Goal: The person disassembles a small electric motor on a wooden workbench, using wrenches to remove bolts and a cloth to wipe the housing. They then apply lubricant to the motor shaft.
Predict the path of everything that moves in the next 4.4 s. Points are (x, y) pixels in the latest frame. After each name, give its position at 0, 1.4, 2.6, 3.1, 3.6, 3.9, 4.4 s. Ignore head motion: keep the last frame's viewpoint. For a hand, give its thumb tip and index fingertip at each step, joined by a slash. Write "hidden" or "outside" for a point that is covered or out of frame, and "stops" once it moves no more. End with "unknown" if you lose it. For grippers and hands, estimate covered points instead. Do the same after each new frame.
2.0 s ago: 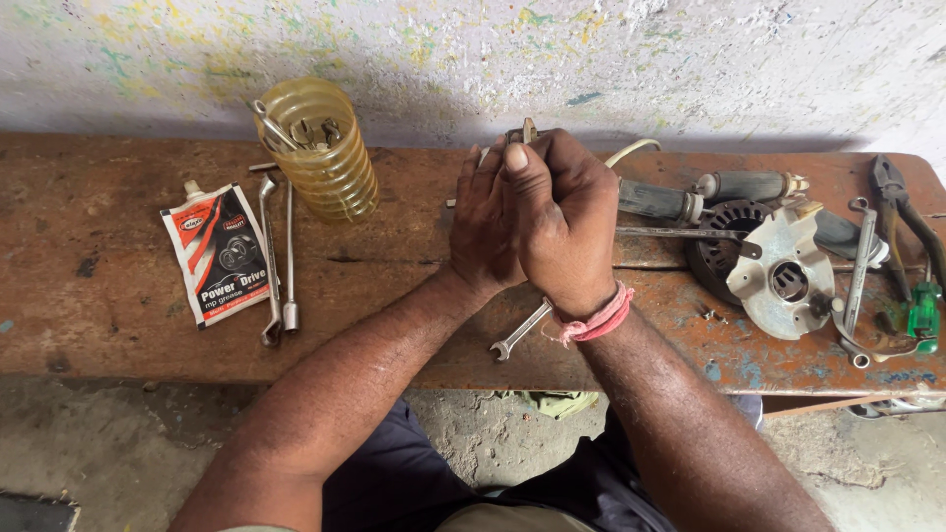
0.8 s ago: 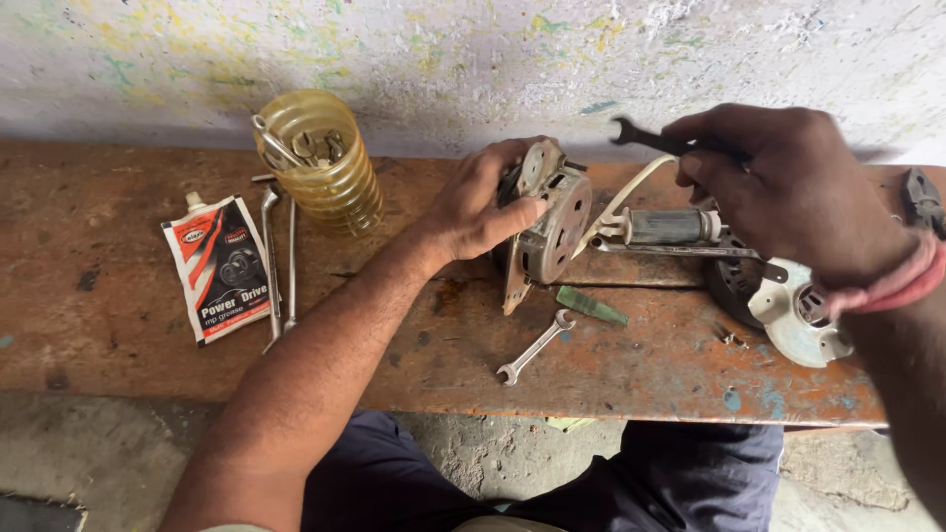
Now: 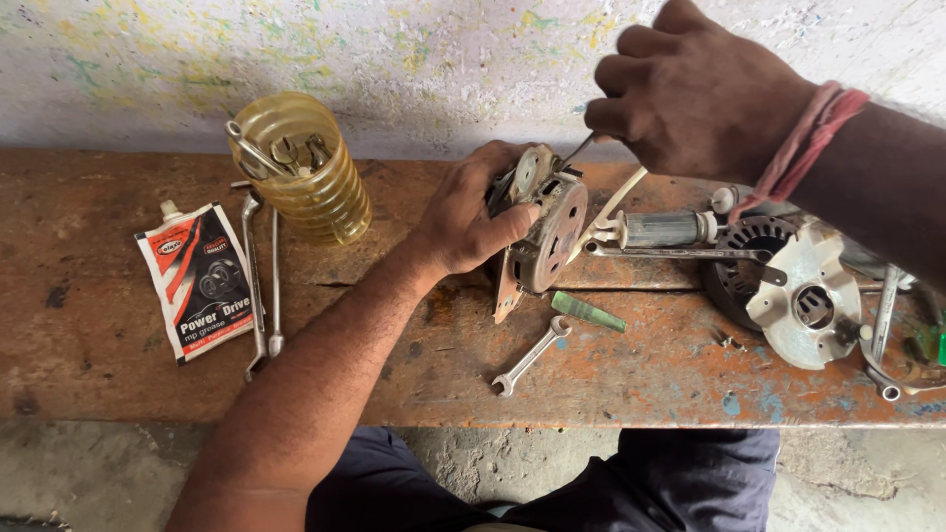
dark open-end wrench: (585, 145) hidden (576, 169) (575, 167) (575, 167) (575, 163) hidden
left hand: (533, 217)/(538, 159) (547, 212)/(548, 167) (537, 224)/(544, 181) (534, 227)/(543, 181) (537, 227)/(541, 180) (538, 218)/(538, 169) (525, 196)/(541, 153)
right hand: (622, 138)/(614, 112) (593, 148)/(609, 122) (603, 162)/(607, 139) (590, 163)/(606, 145) (582, 166)/(600, 149) (584, 155)/(601, 145) (643, 251)/(629, 232)

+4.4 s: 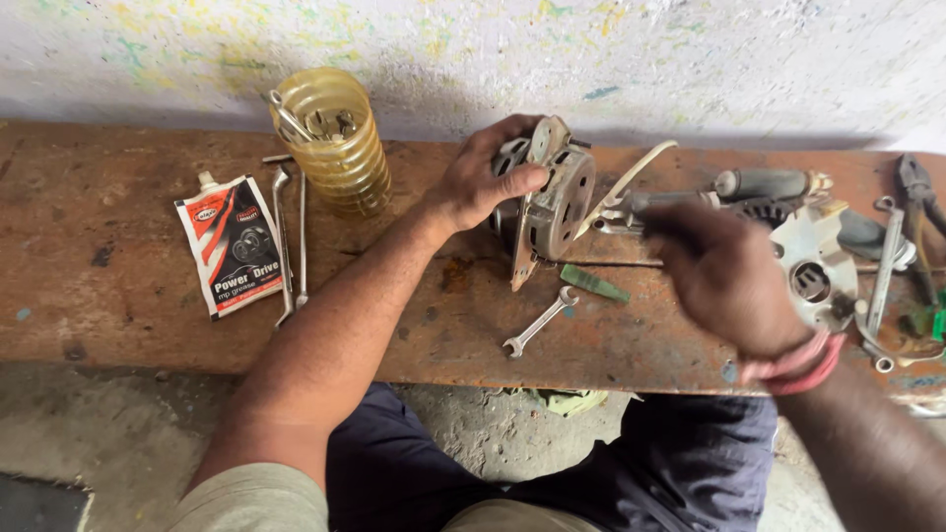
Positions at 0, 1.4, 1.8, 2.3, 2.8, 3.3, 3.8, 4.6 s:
small metal electric motor: (547, 199) (565, 170) (559, 173) (556, 186) (553, 189) (552, 188) (552, 189) (562, 181)
dark open-end wrench: hidden hidden hidden (665, 243) (651, 264) (646, 258) (606, 269) (551, 265)
left hand: (536, 177)/(552, 140) (568, 209)/(546, 136) (560, 206)/(541, 145) (576, 243)/(543, 146) (570, 236)/(542, 145) (568, 235)/(536, 148) (568, 242)/(535, 148) (558, 205)/(540, 144)
right hand: (648, 230)/(635, 212) (527, 228)/(540, 213) (501, 261)/(530, 219) (715, 244)/(678, 228) (658, 297)/(656, 263) (641, 292)/(644, 262) (612, 288)/(626, 258) (542, 262)/(543, 247)

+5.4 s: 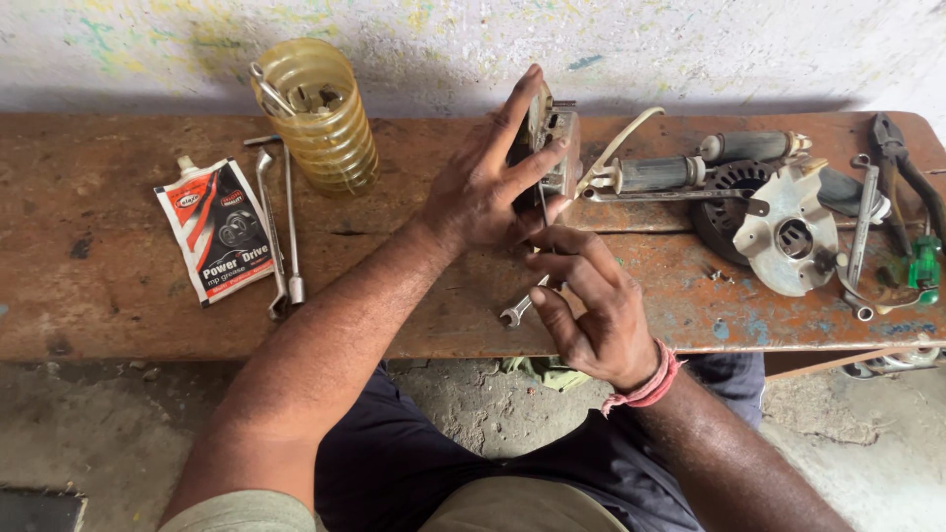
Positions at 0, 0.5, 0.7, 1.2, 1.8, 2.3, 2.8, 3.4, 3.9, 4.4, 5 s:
dark open-end wrench: (544, 219) (550, 230) (557, 227) (563, 226) (558, 223) (554, 209) (547, 190) (536, 185) (545, 208) (543, 209) (553, 212)
long silver ring wrench: (670, 195) (646, 192) (642, 189) (729, 189) (612, 329) (599, 327) (598, 324) (598, 349) (590, 341) (584, 341) (594, 347)
left hand: (568, 198)/(561, 145) (566, 181)/(563, 137) (569, 176)/(563, 136) (571, 174)/(558, 140) (571, 174)/(562, 136) (576, 173)/(567, 125) (569, 279)/(611, 249) (612, 269)/(569, 263) (563, 209)/(526, 100) (557, 179)/(542, 157) (556, 174)/(545, 155)
right hand: (533, 296)/(538, 267) (676, 185)/(652, 172) (663, 185)/(662, 178) (695, 181)/(711, 185) (620, 343)/(618, 350) (600, 330)/(589, 337) (600, 324)/(582, 341) (603, 344)/(574, 359) (594, 350)/(572, 364) (588, 350)/(571, 370) (597, 354)/(576, 379)

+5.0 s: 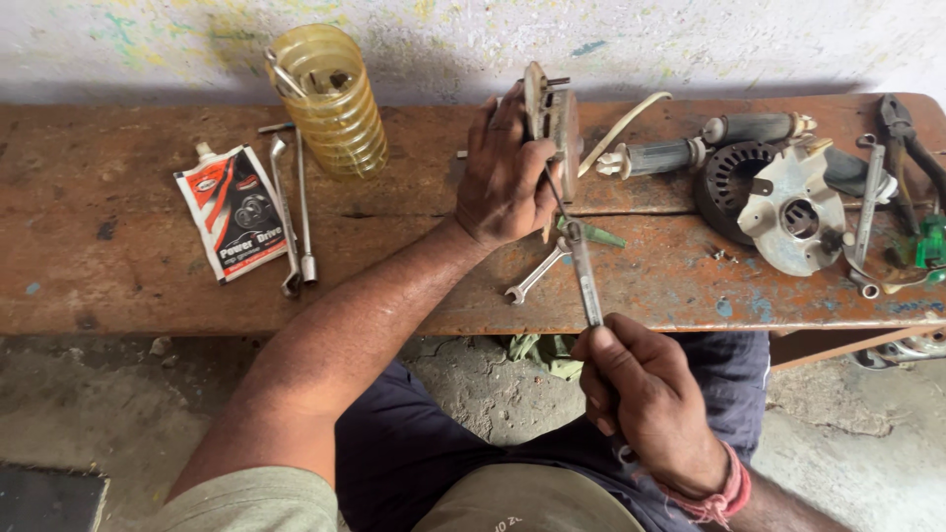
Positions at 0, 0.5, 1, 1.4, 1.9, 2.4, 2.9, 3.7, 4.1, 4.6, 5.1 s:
small metal electric motor: (544, 145) (541, 143) (542, 144) (544, 139) (548, 140) (546, 126) (544, 135) (541, 128) (540, 125) hidden hidden
dark open-end wrench: (559, 198) (543, 205) (542, 200) (557, 194) (581, 186) hidden hidden hidden hidden hidden hidden
long silver ring wrench: (597, 325) (664, 320) (658, 245) stops
left hand: (561, 161)/(551, 141) (567, 172)/(560, 137) (571, 174)/(556, 127) (564, 174)/(548, 116) (570, 182)/(527, 87) (572, 161)/(524, 89) (563, 160)/(528, 92) (558, 160)/(539, 97) (555, 167)/(538, 103) (557, 177)/(537, 111) (558, 177)/(536, 110)
right hand: (602, 336)/(581, 361) (666, 323)/(643, 329) (663, 242)/(667, 236) (564, 201)/(558, 189) (612, 198)/(601, 188) (545, 162)/(559, 166) (551, 114)/(553, 104) (513, 122)/(527, 114) (511, 97)/(528, 118) (501, 86)/(521, 109) (501, 77)/(519, 103)

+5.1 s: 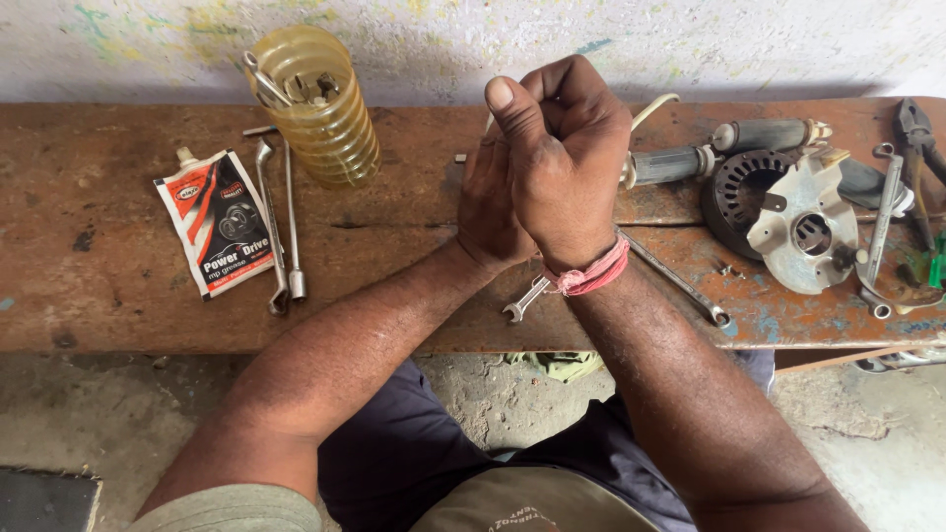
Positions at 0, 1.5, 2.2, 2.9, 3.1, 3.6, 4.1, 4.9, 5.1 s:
small metal electric motor: hidden (552, 140) (549, 140) (546, 141) (548, 141) (549, 140) (536, 159) stops
dark open-end wrench: hidden (562, 210) (533, 174) (531, 169) (531, 168) (534, 169) (600, 267) stops
left hand: (559, 183)/(537, 113) (563, 182)/(522, 104) (552, 169)/(517, 112) (545, 171)/(515, 115) (545, 174)/(517, 116) (545, 173)/(518, 116) (461, 130)/(464, 111) (441, 100)/(452, 139) (459, 134)/(461, 139)
right hand: (500, 84)/(519, 110) (547, 209)/(566, 194) (486, 250)/(501, 236) (486, 212)/(497, 219) (489, 210)/(498, 219) (495, 215)/(505, 220) (557, 335)/(566, 318) (556, 310)/(563, 298) (554, 310)/(562, 298)

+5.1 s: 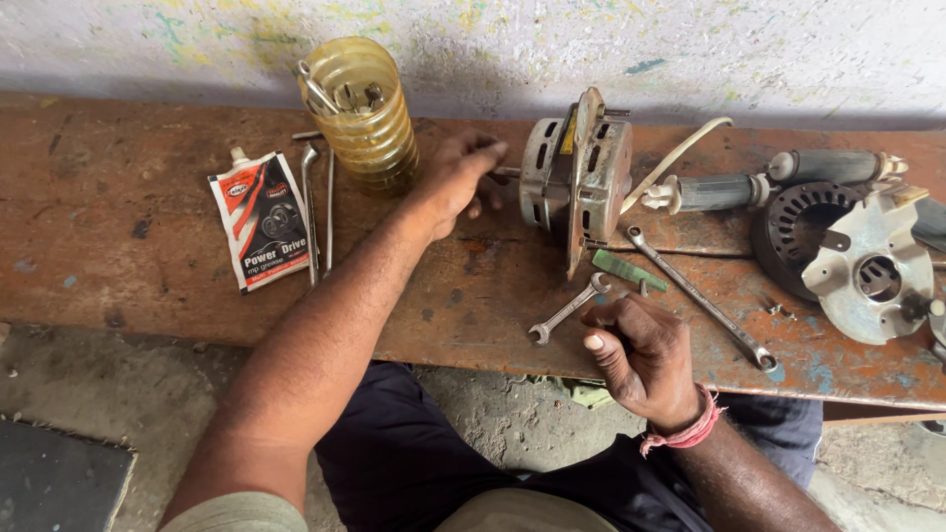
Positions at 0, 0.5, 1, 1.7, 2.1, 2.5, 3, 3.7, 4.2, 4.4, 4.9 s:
small metal electric motor: (576, 177) (576, 177) (576, 177) (515, 191) (498, 194) (540, 144) (550, 165) (567, 166) (573, 152) stops
dark open-end wrench: (643, 293) (644, 293) (637, 295) (634, 301) (632, 299) (633, 297) (636, 301) (675, 258) (625, 120) (615, 119) hidden
left hand: (499, 147)/(502, 152) (516, 148)/(510, 186) (659, 32)/(602, 13) (544, 174)/(529, 141) (521, 185)/(497, 116) (552, 174)/(507, 83) (572, 211)/(522, 132) (594, 205)/(556, 95) (607, 144)/(558, 125) (609, 145)/(560, 126) (592, 155)/(558, 115)
right hand: (582, 334)/(592, 322) (581, 332)/(591, 320) (556, 338)/(578, 326) (527, 338)/(549, 306) (528, 329)/(548, 315) (529, 324)/(553, 309) (539, 327)/(560, 311) (753, 193)/(705, 235) (756, 8)/(649, 65) outside/(642, 44) (551, 59)/(569, 72)

